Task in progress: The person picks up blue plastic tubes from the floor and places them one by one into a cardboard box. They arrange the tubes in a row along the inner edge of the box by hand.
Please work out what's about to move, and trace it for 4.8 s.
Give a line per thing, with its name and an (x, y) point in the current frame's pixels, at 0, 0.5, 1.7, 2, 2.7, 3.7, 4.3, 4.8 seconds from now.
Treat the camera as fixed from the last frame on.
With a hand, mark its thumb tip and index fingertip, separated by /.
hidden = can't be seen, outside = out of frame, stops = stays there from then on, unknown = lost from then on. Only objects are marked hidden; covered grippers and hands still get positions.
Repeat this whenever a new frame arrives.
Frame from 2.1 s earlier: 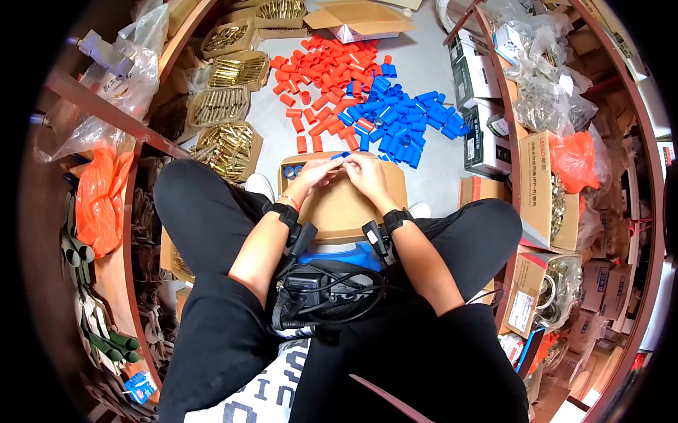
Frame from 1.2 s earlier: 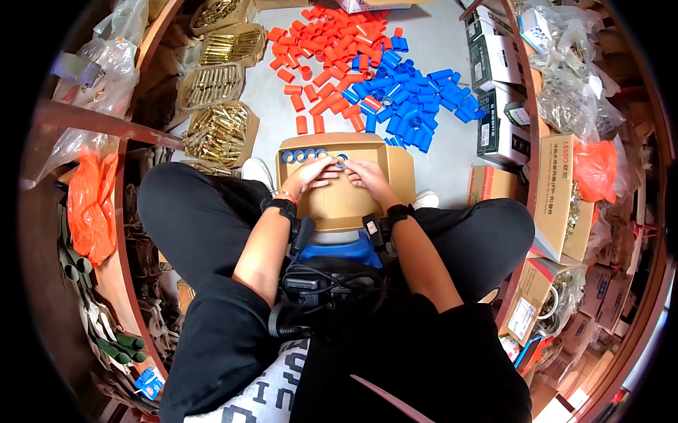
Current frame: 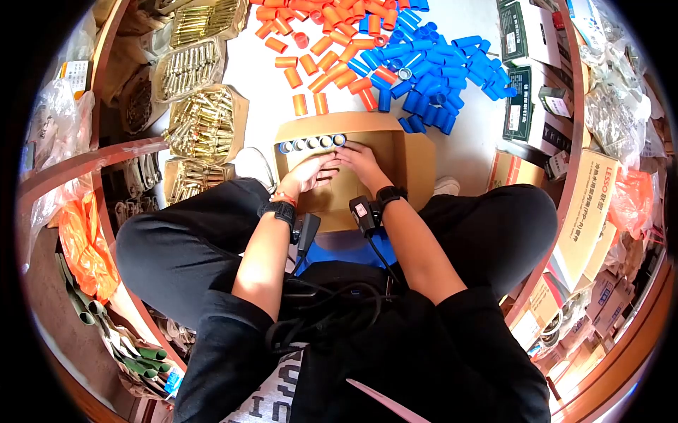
blue plastic tube: (406, 126) (406, 126) (408, 128) (403, 125) (426, 116) (353, 163) (362, 152) (352, 140)
left hand: (331, 155)/(340, 159) (358, 163)/(360, 177) (410, 121)/(402, 113) (400, 125)/(393, 113) (435, 114)/(412, 97) (357, 160)/(350, 161) (343, 157)/(344, 165) (339, 164)/(343, 164)
right hand: (340, 149)/(338, 145) (379, 130)/(384, 133) (409, 144)/(412, 138) (411, 144)/(411, 137) (432, 128)/(435, 116) (365, 167)/(355, 164) (365, 155)/(363, 158) (352, 145)/(351, 148)

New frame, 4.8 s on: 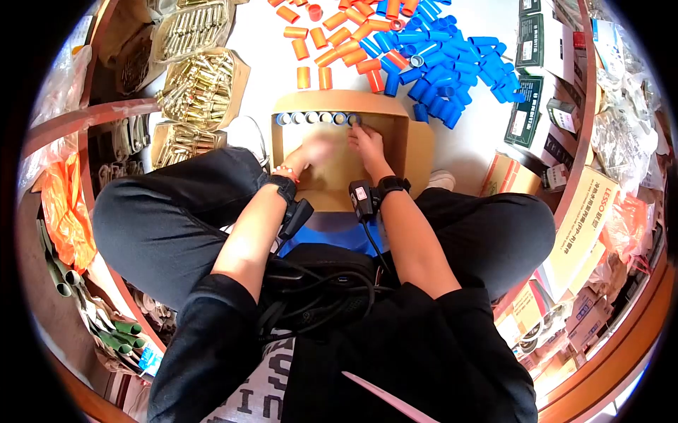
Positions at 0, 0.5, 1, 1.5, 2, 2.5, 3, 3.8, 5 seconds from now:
left hand: (336, 143)/(341, 143) (341, 141)/(342, 145) (346, 128)/(346, 135) (283, 116)/(284, 120) (281, 138)/(286, 144) (290, 128)/(293, 134) (295, 117)/(290, 106) (287, 131)/(287, 111) (289, 112)/(291, 111)
right hand: (354, 125)/(351, 128) (356, 128)/(360, 125) (384, 141)/(389, 146) (399, 186)/(407, 176) (382, 188)/(394, 181) (384, 188)/(391, 182) (388, 165)/(411, 145) (380, 142)/(390, 122) (376, 128)/(388, 122)

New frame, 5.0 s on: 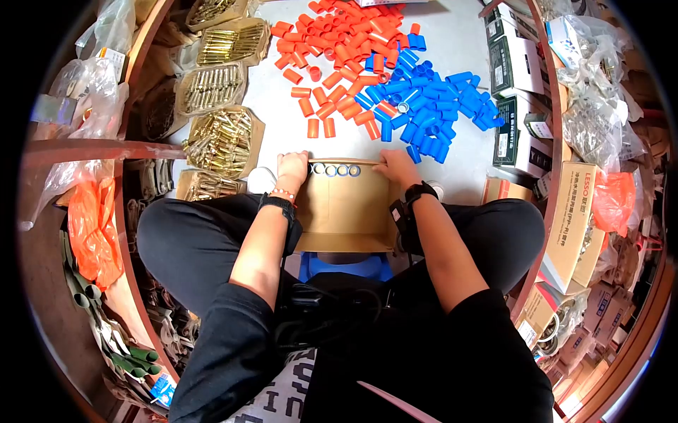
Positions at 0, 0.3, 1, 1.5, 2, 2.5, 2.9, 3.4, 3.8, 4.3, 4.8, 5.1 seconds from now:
left hand: (301, 161)/(303, 161) (301, 159)/(303, 158) (302, 159)/(303, 157) (308, 170)/(308, 159) (323, 176)/(308, 156) (325, 175)/(310, 153) (320, 167)/(314, 146) (299, 178)/(311, 178) (308, 192)/(314, 178) (316, 197)/(322, 182) (319, 194)/(324, 176) (316, 192)/(316, 180)
right hand: (375, 169)/(385, 163) (375, 167)/(385, 163) (373, 167)/(379, 163) (375, 166)/(379, 164) (377, 166)/(380, 164) (377, 168)/(378, 164) (377, 167)/(379, 159) (350, 194)/(353, 192) (349, 203)/(343, 186) (345, 202)/(342, 188) (336, 200)/(333, 182) (360, 194)/(366, 190)

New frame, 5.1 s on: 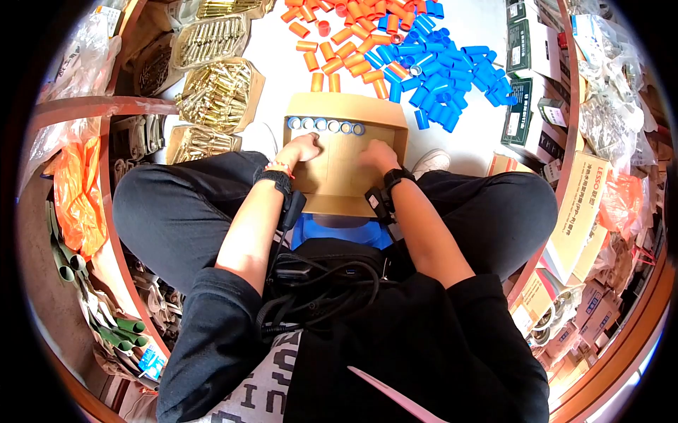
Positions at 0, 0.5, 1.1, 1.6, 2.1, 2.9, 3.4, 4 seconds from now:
left hand: (316, 150)/(317, 137) (316, 149)/(317, 137) (319, 149)/(319, 133) (319, 150)/(318, 133) (326, 153)/(333, 136) (328, 152)/(335, 134) (333, 153)/(339, 140) (333, 157)/(343, 136)
right hand: (364, 155)/(369, 151) (353, 148)/(360, 140) (363, 152)/(367, 141) (359, 152)/(364, 139) (356, 152)/(363, 140) (358, 152)/(363, 138) (359, 155)/(361, 145) (360, 159)/(359, 138)

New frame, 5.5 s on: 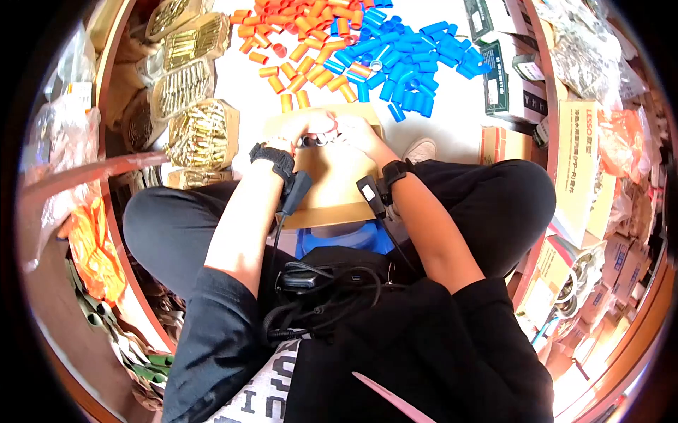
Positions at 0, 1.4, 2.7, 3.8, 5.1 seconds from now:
blue plastic tube: (363, 92) (368, 91) (367, 91) (283, 137) (314, 157)
left hand: (331, 130)/(330, 135) (363, 89)/(366, 85) (362, 89)/(366, 81) (290, 151)/(272, 130) (309, 155)/(311, 155)
right hand: (338, 127)/(331, 128) (386, 96)/(369, 93) (390, 96)/(368, 101) (304, 127)/(293, 140) (324, 157)/(324, 160)

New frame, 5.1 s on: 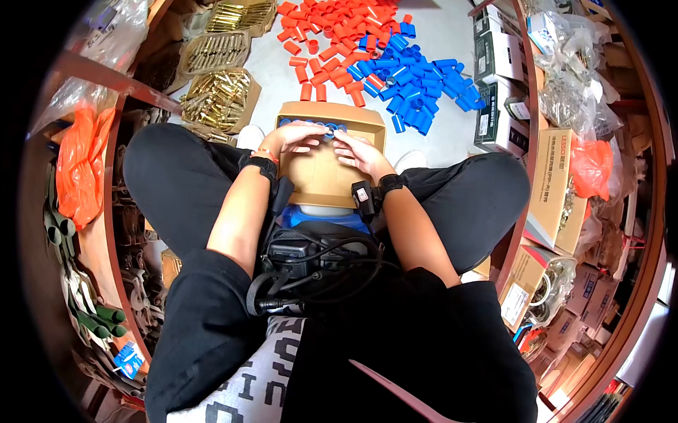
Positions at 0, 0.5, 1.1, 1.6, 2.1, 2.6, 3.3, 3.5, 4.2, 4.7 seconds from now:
blue plastic tube: (329, 133) (355, 135) (354, 130) (354, 129) (354, 131) (354, 131) hidden hidden hidden hidden
blue plastic tube: (398, 124) (398, 124) (398, 124) (398, 124) (398, 124) (398, 124) (398, 124) (398, 124) (410, 119) (383, 98)
left hand: (326, 129)/(326, 132) (316, 130)/(314, 137) (307, 140)/(309, 144) (309, 139)/(311, 142) (313, 133)/(314, 139) (341, 115)/(342, 109) (400, 114)/(397, 110) (400, 118)/(396, 113) (411, 118)/(411, 109) (388, 107)/(383, 96)
right hand: (339, 133)/(336, 139) (357, 134)/(352, 145) (354, 134)/(349, 138) (353, 135)/(354, 135) (353, 139)/(349, 143) (384, 129)/(383, 125) (417, 137)/(407, 136) (416, 136)/(405, 136) (420, 124)/(408, 126) (396, 92)/(386, 93)

